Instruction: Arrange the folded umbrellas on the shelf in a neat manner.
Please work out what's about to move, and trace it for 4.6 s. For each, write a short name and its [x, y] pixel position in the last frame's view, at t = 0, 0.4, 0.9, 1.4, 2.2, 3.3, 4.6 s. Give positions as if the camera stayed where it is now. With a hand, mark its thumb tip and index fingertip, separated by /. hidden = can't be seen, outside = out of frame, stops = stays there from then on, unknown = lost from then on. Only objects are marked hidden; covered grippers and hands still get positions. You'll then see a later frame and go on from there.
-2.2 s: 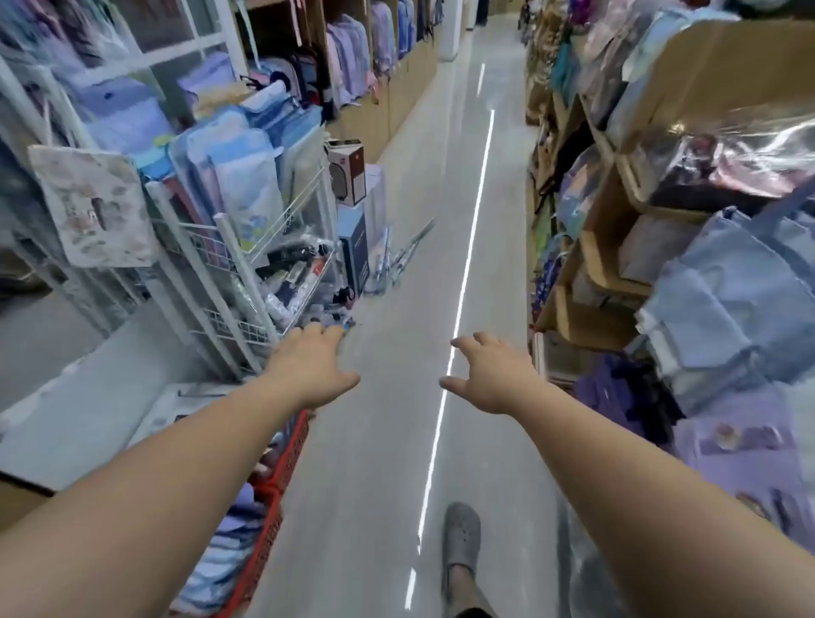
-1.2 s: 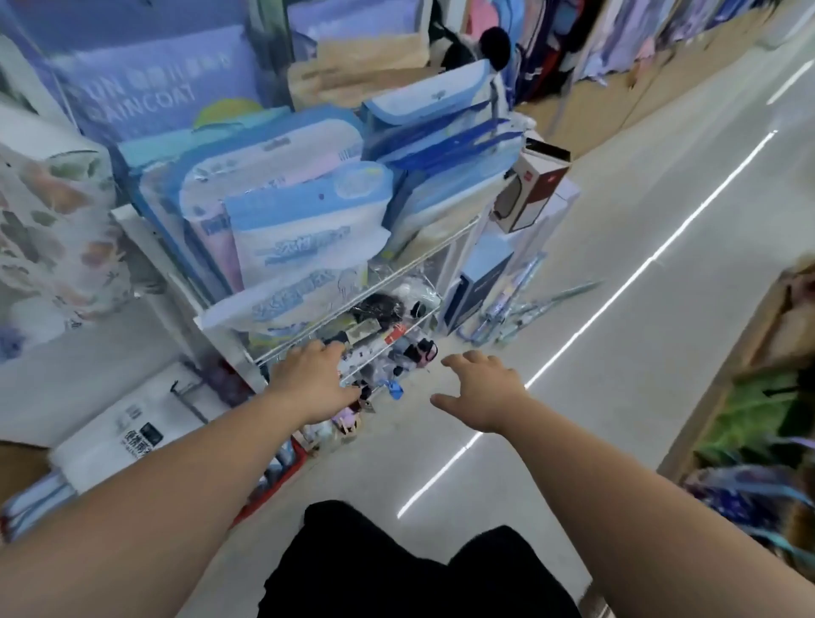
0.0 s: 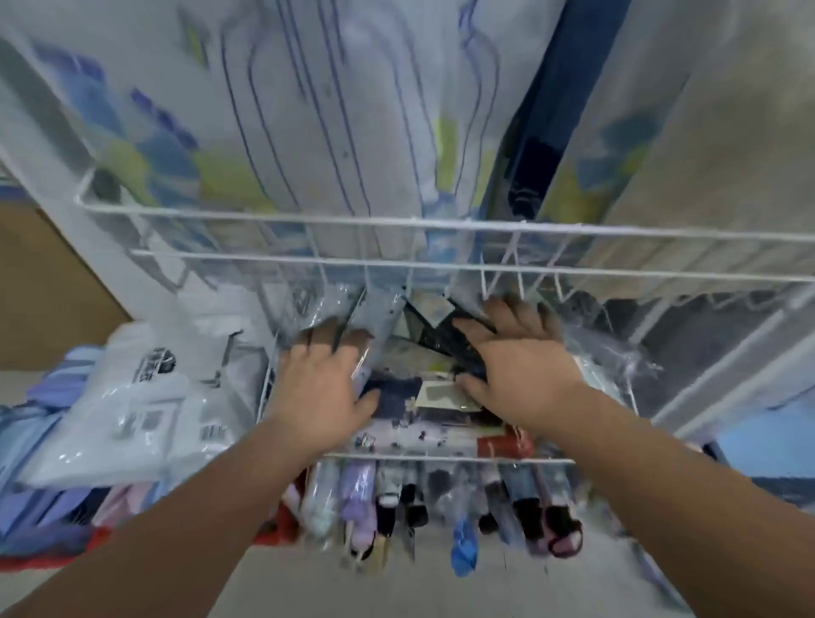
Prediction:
black folded umbrella: [452, 338] [452, 338] [463, 344] [581, 348] [582, 345] [607, 376] [562, 399]
navy floral folded umbrella: [405, 396] [405, 396] [453, 412] [466, 408] [489, 353] [568, 345] [625, 348]
light blue cherry-print folded umbrella: [372, 325] [372, 325] [372, 325] [372, 325] [372, 325] [372, 325] [341, 395]
pale gray-green folded umbrella with tag: [321, 310] [321, 310] [321, 310] [321, 310] [321, 310] [321, 310] [325, 357]
left hand: [378, 394]/[346, 366] [387, 378]/[369, 319] [461, 437]/[452, 384] [473, 421]/[477, 370] [548, 278]/[530, 273] [605, 312]/[562, 280] [333, 350]/[322, 303]
right hand: [458, 375]/[457, 314] [449, 371]/[467, 312] [461, 374]/[460, 308] [563, 364]/[575, 304] [549, 350]/[567, 310] [626, 339]/[611, 331] [362, 350]/[378, 307]

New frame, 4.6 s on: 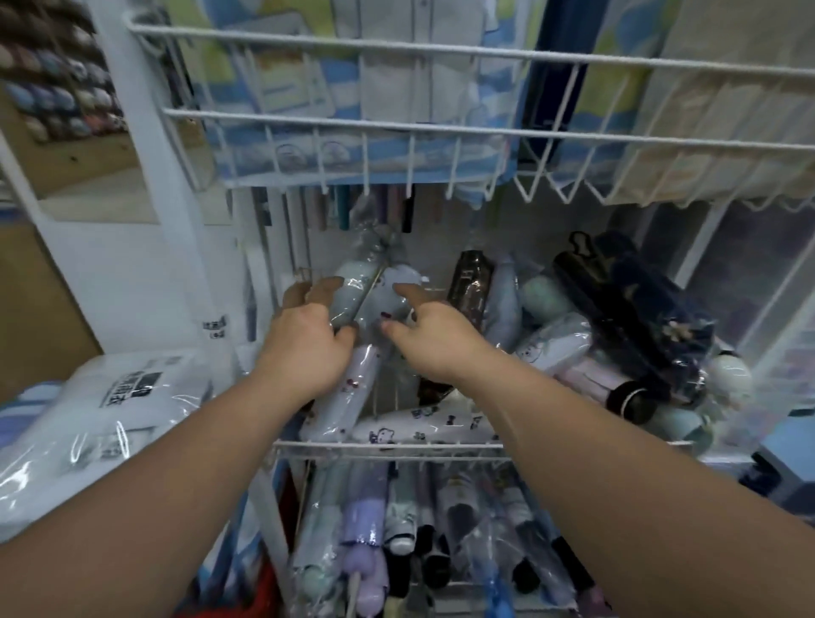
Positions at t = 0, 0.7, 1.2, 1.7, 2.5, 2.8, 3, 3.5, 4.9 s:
light blue cherry-print folded umbrella: [367, 350] [374, 338] [562, 311] [612, 328] [617, 321] stops
pale gray-green folded umbrella with tag: [354, 291] [350, 301] [455, 294] [549, 316] [569, 316] [497, 318] stops
mint cherry-print folded umbrella: hidden hidden [353, 337] [353, 337] [353, 337] [353, 337] [356, 338] [367, 337] [334, 363]
left hand: [349, 326]/[338, 281] [339, 342]/[350, 283] [446, 309]/[451, 253] [537, 324]/[531, 271] [560, 332]/[538, 291] [528, 340]/[502, 333] [433, 356]/[427, 333] [369, 349]/[366, 315] [354, 400]/[345, 342]
right hand: [383, 321]/[396, 285] [361, 330]/[371, 269] [518, 259]/[512, 211] [568, 313]/[565, 274] [591, 303]/[585, 285] [489, 296]/[474, 285] [488, 335]/[471, 315] [401, 357]/[385, 325] [340, 396]/[340, 359]

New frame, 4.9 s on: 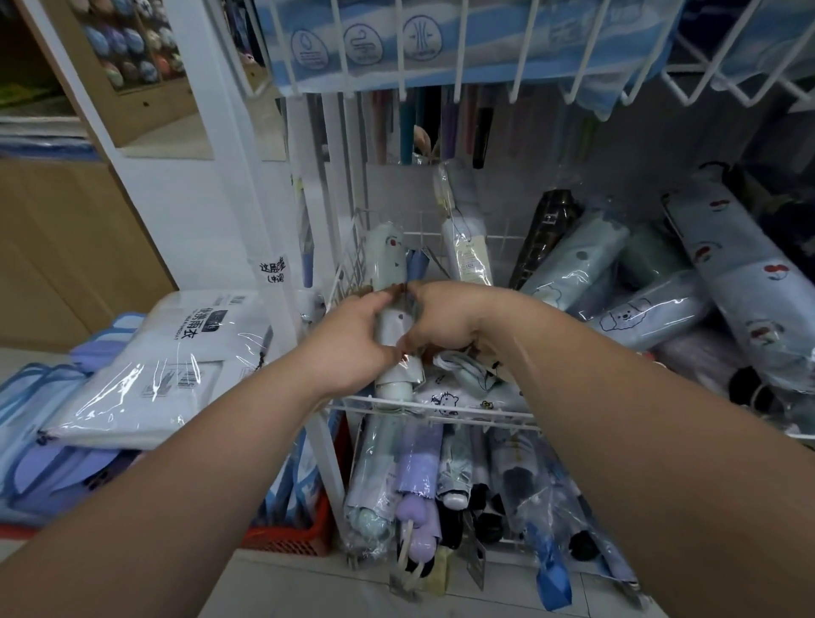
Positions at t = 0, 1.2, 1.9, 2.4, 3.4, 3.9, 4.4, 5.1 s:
pale gray-green folded umbrella with tag: [560, 274] [560, 274] [527, 321] [441, 275] [465, 295] stops
mint cherry-print folded umbrella: [392, 312] [366, 272] [368, 263] stops
white Hello Kitty umbrella with red end: [456, 399] [456, 399] [456, 399] [456, 399] [541, 391] [563, 388] [497, 305] [441, 304]
left hand: [414, 353]/[404, 290] [351, 329]/[368, 318] [509, 343]/[512, 279] [440, 297]/[424, 237] [528, 388]/[534, 344] [552, 408]/[566, 346] [504, 301]/[494, 262] [373, 318]/[377, 304]
right hand: [399, 347]/[399, 308] [433, 269]/[420, 253] [519, 292]/[516, 262] [418, 276]/[458, 211] [544, 374]/[536, 354] [622, 401]/[568, 354] [523, 272]/[566, 185] [427, 293]/[448, 239]

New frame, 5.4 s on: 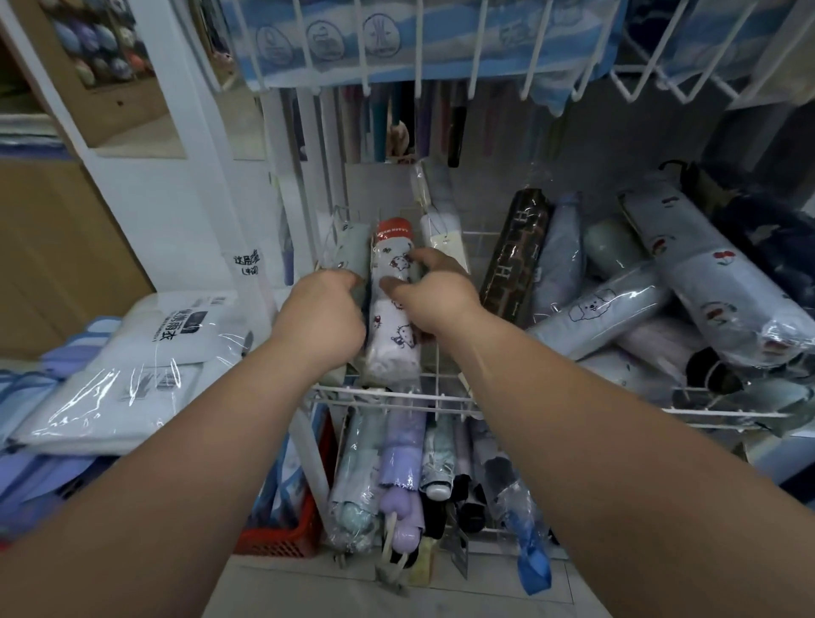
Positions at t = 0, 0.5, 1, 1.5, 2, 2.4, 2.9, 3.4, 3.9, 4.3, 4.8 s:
light blue cherry-print folded umbrella: [713, 270] [713, 270] [713, 270] [713, 270] [713, 270] [713, 270] [713, 270] [715, 326] [711, 276] [707, 257] [538, 263]
pale lavender folded umbrella with tag: [441, 223] [441, 215] [439, 228] [442, 286] [435, 313] [427, 322] [435, 322] [453, 295] [453, 295] [453, 295] hidden
left hand: [343, 316]/[352, 287] [386, 311]/[385, 278] [404, 331]/[401, 284] [403, 328]/[396, 283] [406, 352]/[399, 286] [405, 353]/[400, 283] [415, 344]/[404, 284] [609, 293]/[589, 239] [699, 250]/[687, 213] [678, 246]/[683, 197] [521, 256]/[517, 203]
right hand: [380, 278]/[408, 247] [434, 262]/[431, 250] [434, 263]/[444, 192] [429, 276]/[443, 227] [431, 323]/[439, 294] [433, 323]/[423, 291] [457, 299]/[446, 275] [636, 225]/[647, 200] [719, 245]/[710, 215] [719, 239]/[702, 199] [535, 260]/[531, 210]

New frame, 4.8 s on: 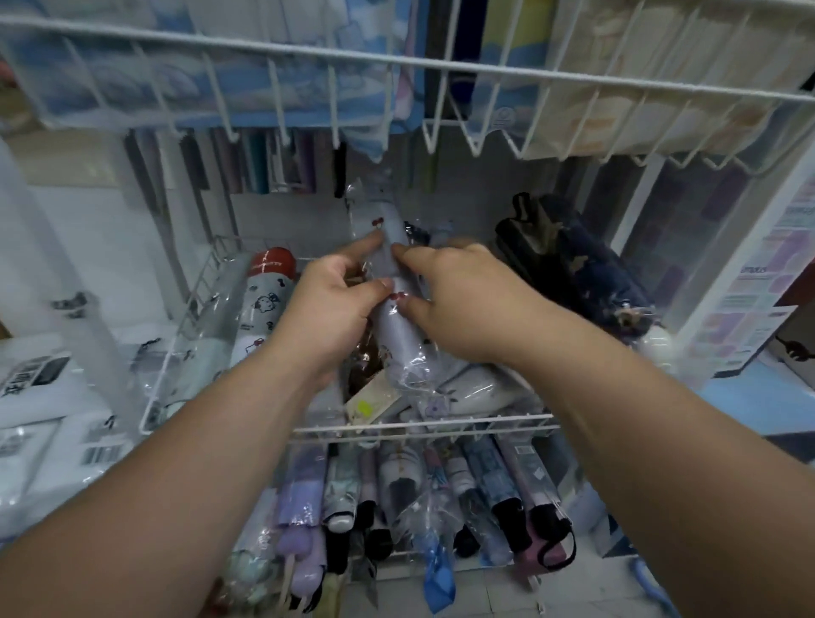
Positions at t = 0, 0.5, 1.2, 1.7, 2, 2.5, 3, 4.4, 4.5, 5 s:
navy floral folded umbrella: [592, 268] [592, 268] [592, 268] [591, 243] [613, 260] [609, 282] [399, 286] [213, 265] stops
light blue cherry-print folded umbrella: [392, 293] [296, 337] [306, 340] [352, 316] stops
gray-blue bear-print folded umbrella: [452, 334] [452, 334] [452, 334] [452, 334] [452, 334] [452, 334] [452, 334] [452, 334] [479, 332] [479, 328]
left hand: [387, 285]/[382, 235] [313, 324]/[315, 286] [325, 341]/[323, 305] [528, 291]/[522, 258] [578, 273]/[571, 250] [583, 267]/[571, 247] [393, 280]/[390, 246] [438, 318]/[427, 268] [474, 338]/[462, 282] [471, 354]/[483, 285]
right hand: [392, 290]/[391, 242] [314, 342]/[323, 305] [345, 341]/[358, 316] [553, 258]/[568, 229] [590, 273]/[590, 238] [600, 284]/[589, 263] [386, 291]/[399, 253] [472, 291]/[490, 271] [510, 292]/[531, 262] [553, 305]/[551, 278]

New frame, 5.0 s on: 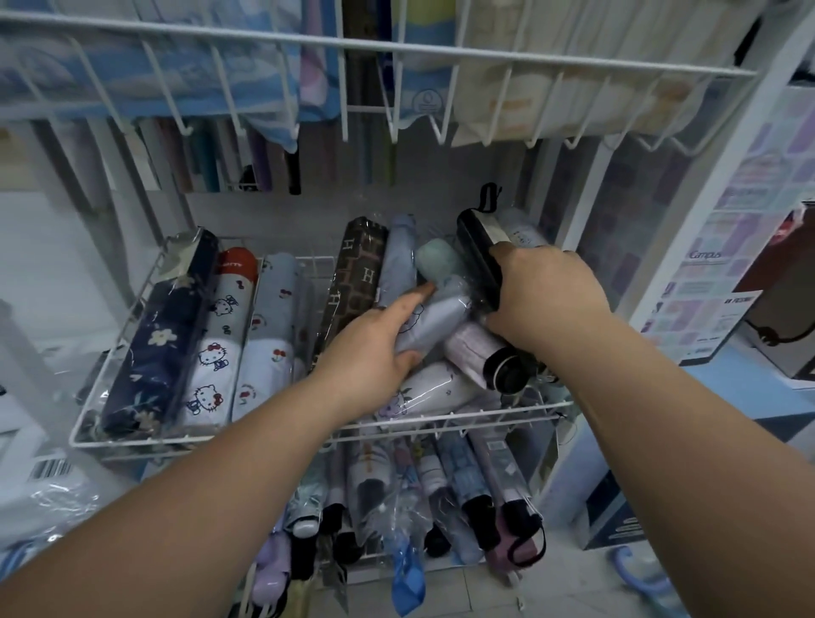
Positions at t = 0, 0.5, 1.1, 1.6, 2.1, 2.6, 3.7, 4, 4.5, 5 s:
black folded umbrella: [490, 268] [464, 263] [292, 296] [257, 319] [240, 317] [240, 322] [239, 334] stops
gray-blue bear-print folded umbrella: [423, 325] [348, 293] [207, 341] [191, 337] [193, 325] [187, 319] [196, 272] stops
brown H-pattern folded umbrella: [352, 287] [352, 287] [352, 287] [352, 287] [352, 287] [352, 287] [331, 332] [327, 360] stops
plain periwinkle folded umbrella: [397, 264] [397, 264] [397, 264] [397, 264] [397, 264] [397, 264] [397, 264] [397, 264] [389, 289] [359, 297]
left hand: [423, 352]/[432, 280] [369, 272]/[348, 198] [238, 293]/[220, 247] [216, 372]/[224, 295] [220, 336]/[208, 287] [207, 407]/[214, 292] [348, 287]/[342, 230] [311, 316]/[325, 314] [290, 345]/[296, 301] [287, 358]/[289, 312]
right hand: [504, 299]/[503, 271] [459, 279]/[462, 225] [288, 309]/[299, 258] [249, 335]/[275, 287] [228, 320]/[264, 275] [232, 328]/[257, 281] [356, 329]/[344, 283] [343, 351]/[326, 332] [384, 322]/[389, 285] [360, 332]/[352, 273]

